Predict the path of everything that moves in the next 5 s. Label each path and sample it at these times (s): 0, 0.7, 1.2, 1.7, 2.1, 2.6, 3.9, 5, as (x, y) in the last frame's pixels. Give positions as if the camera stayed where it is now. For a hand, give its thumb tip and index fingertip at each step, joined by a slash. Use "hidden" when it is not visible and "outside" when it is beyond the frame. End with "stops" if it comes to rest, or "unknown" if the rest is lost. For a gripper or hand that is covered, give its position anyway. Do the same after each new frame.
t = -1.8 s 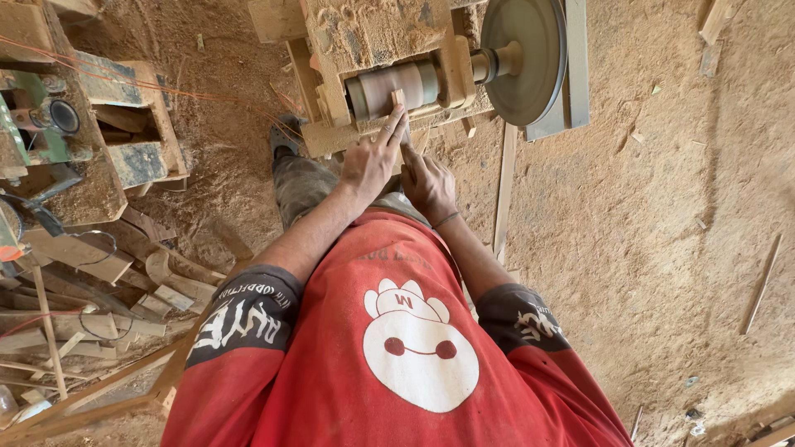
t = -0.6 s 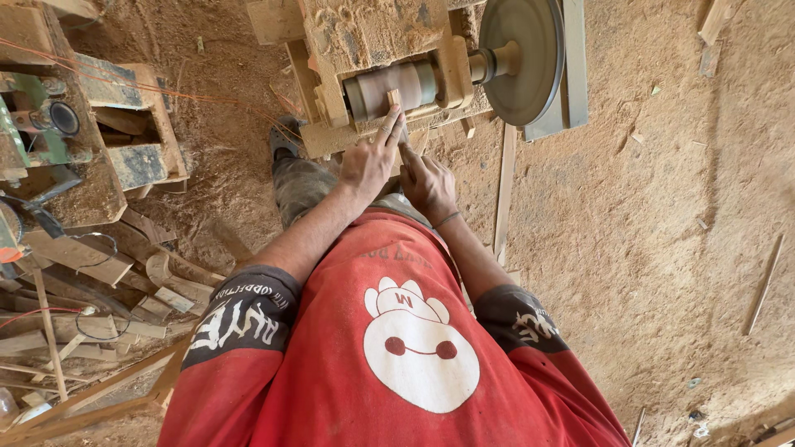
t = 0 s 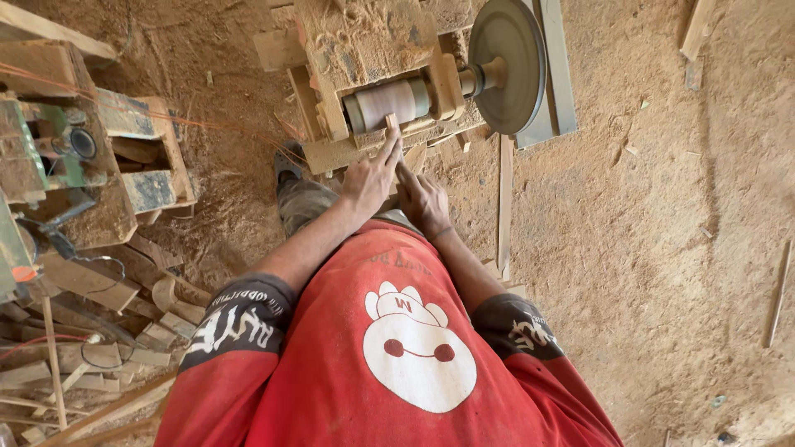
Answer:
curved wooden piece: (399, 151) (412, 158) (406, 134) (398, 137) (401, 143) (400, 149) (400, 137) (401, 145)
left hand: (374, 167)/(399, 136) (398, 162)/(399, 140) (367, 141)/(389, 114) (372, 140)/(395, 117) (378, 151)/(398, 127) (377, 158)/(398, 131) (373, 142)/(396, 119) (374, 158)/(400, 129)
right hand: (400, 184)/(398, 160) (444, 185)/(429, 195) (417, 166)/(418, 153) (404, 170)/(400, 149) (404, 179)/(402, 154) (405, 182)/(402, 155) (402, 170)/(399, 152) (401, 182)/(399, 155)

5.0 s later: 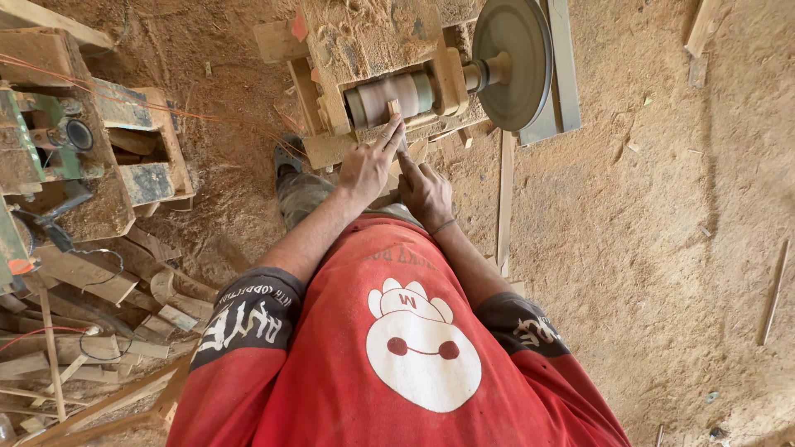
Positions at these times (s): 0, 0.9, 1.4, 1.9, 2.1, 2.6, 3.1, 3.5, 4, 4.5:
curved wooden piece: (402, 140) (399, 102) (398, 93) (401, 113) (401, 115) (402, 134) (403, 147) (396, 102) (390, 70) (388, 72)
left hand: (375, 152)/(402, 124) (372, 91)/(394, 72) (370, 83)/(396, 58) (375, 102)/(395, 82) (378, 106)/(395, 91) (377, 127)/(394, 111) (380, 159)/(400, 126) (371, 89)/(393, 61) (373, 41)/(396, 24) (363, 47)/(391, 31)
right hand: (403, 178)/(401, 150) (400, 129)/(404, 118) (399, 124)/(404, 112) (404, 141)/(407, 130) (404, 145)/(407, 134) (405, 168)/(406, 151) (403, 180)/(404, 162) (416, 124)/(416, 108) (395, 104)/(402, 97) (393, 110)/(400, 93)

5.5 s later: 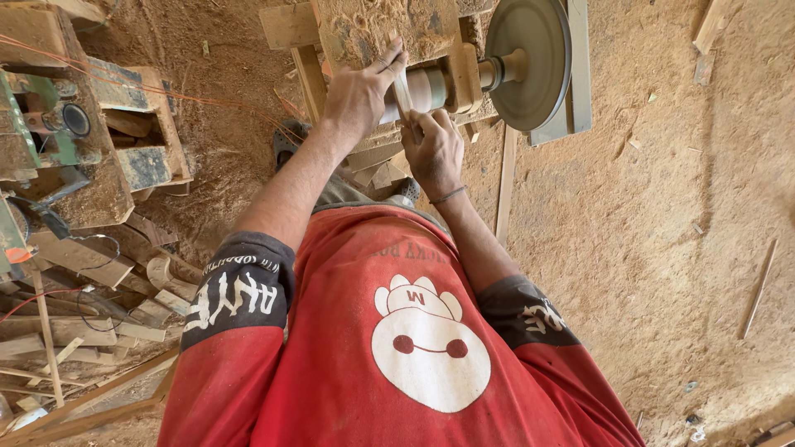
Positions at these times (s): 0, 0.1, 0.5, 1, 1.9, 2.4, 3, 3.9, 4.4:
curved wooden piece: (402, 91) (403, 93) (405, 101) (407, 113) (396, 54) (396, 71) (402, 92) (410, 148) (440, 112)
left hand: (397, 81)/(403, 53) (402, 95)/(403, 56) (386, 84)/(407, 64) (389, 90)/(407, 81) (377, 23)/(408, 1) (372, 44)/(400, 24) (386, 73)/(402, 55) (392, 149)/(417, 128) (420, 151)/(414, 114)
right hand: (403, 127)/(412, 113) (404, 132)/(412, 117) (407, 138)/(415, 124) (410, 151)/(417, 139) (393, 82)/(403, 74) (397, 100)/(406, 92) (403, 126)/(412, 117) (417, 183)/(426, 173) (415, 170)/(419, 153)

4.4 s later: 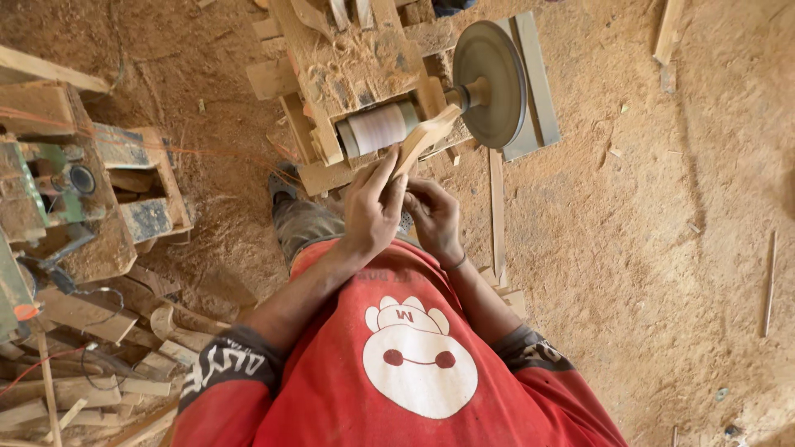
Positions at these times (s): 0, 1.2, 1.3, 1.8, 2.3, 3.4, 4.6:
curved wooden piece: (419, 140) (378, 119) (380, 118) (385, 130) (389, 137) (395, 159) (395, 165)
left hand: (403, 177)/(394, 144) (352, 114)/(374, 84) (358, 112)/(375, 82) (379, 146)/(377, 100) (369, 127)/(383, 108) (367, 157)/(391, 135) (368, 163)/(393, 143)
right hand: (402, 196)/(405, 179) (380, 143)/(384, 133) (381, 143)/(387, 136) (385, 152)/(390, 143) (391, 164)/(397, 154) (396, 185)/(400, 173) (396, 191)/(397, 176)

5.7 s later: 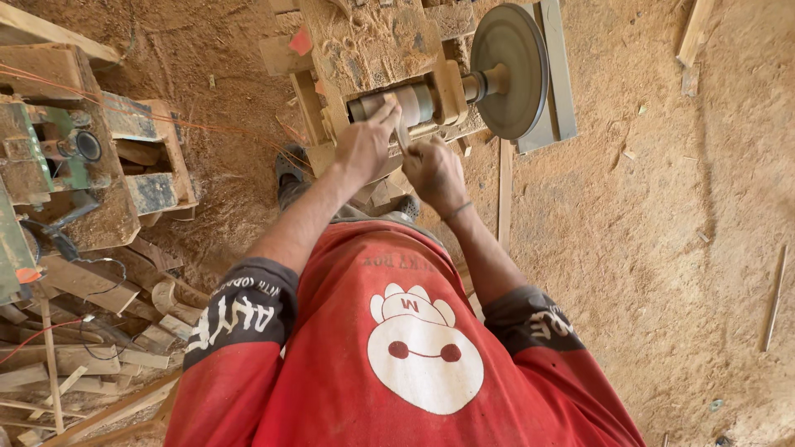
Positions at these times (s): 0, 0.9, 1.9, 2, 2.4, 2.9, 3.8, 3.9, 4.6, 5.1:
curved wooden piece: (401, 129) (393, 102) (403, 136) (403, 138) (404, 146) (405, 148) (407, 144) (409, 147) (407, 154) (416, 154)
left hand: (370, 127)/(393, 107) (366, 101)/(388, 74) (377, 132)/(395, 114) (378, 135)/(397, 117) (379, 150)/(400, 126) (381, 152)/(404, 126) (382, 143)/(404, 122) (389, 151)/(406, 125) (389, 161)/(407, 132) (417, 179)/(413, 153)
right hand: (407, 155)/(409, 154) (392, 133)/(399, 119) (406, 167)/(409, 157) (405, 168)/(408, 158) (404, 177)/(408, 162) (404, 177)/(406, 159) (408, 173)/(412, 161) (407, 176)/(411, 162) (403, 180)/(405, 162) (442, 190)/(427, 184)

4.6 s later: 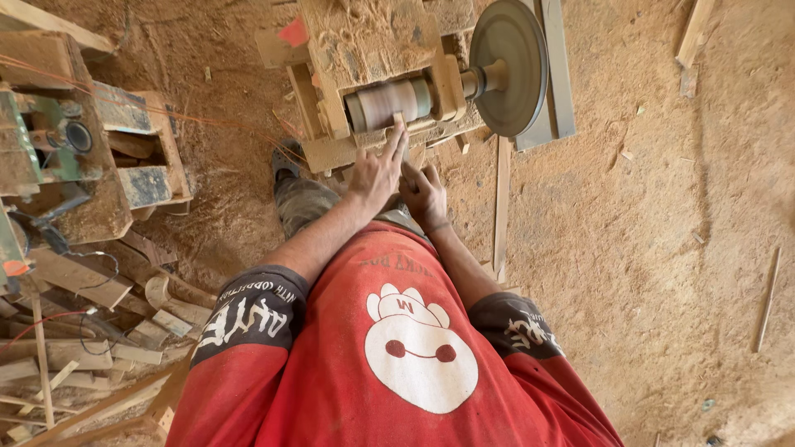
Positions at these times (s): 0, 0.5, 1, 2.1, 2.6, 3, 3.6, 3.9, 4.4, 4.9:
curved wooden piece: (404, 150) (413, 150) (413, 142) (399, 130) (400, 137) (398, 143) (414, 157) (410, 139) (414, 132) (415, 135)
left hand: (386, 157)/(405, 128) (414, 175)/(410, 149) (413, 170)/(410, 138) (371, 123)/(392, 104) (375, 138)/(394, 115) (376, 153)/(394, 124) (391, 167)/(396, 140) (402, 152)/(405, 124) (414, 157)/(407, 118) (418, 162)/(407, 116)
right hand: (399, 176)/(402, 158) (439, 187)/(424, 180) (438, 185)/(417, 176) (400, 156)/(403, 145) (401, 167)/(401, 152) (399, 178)/(399, 156) (411, 194)/(416, 174) (434, 185)/(420, 170) (440, 171)/(419, 164) (443, 177)/(421, 172)

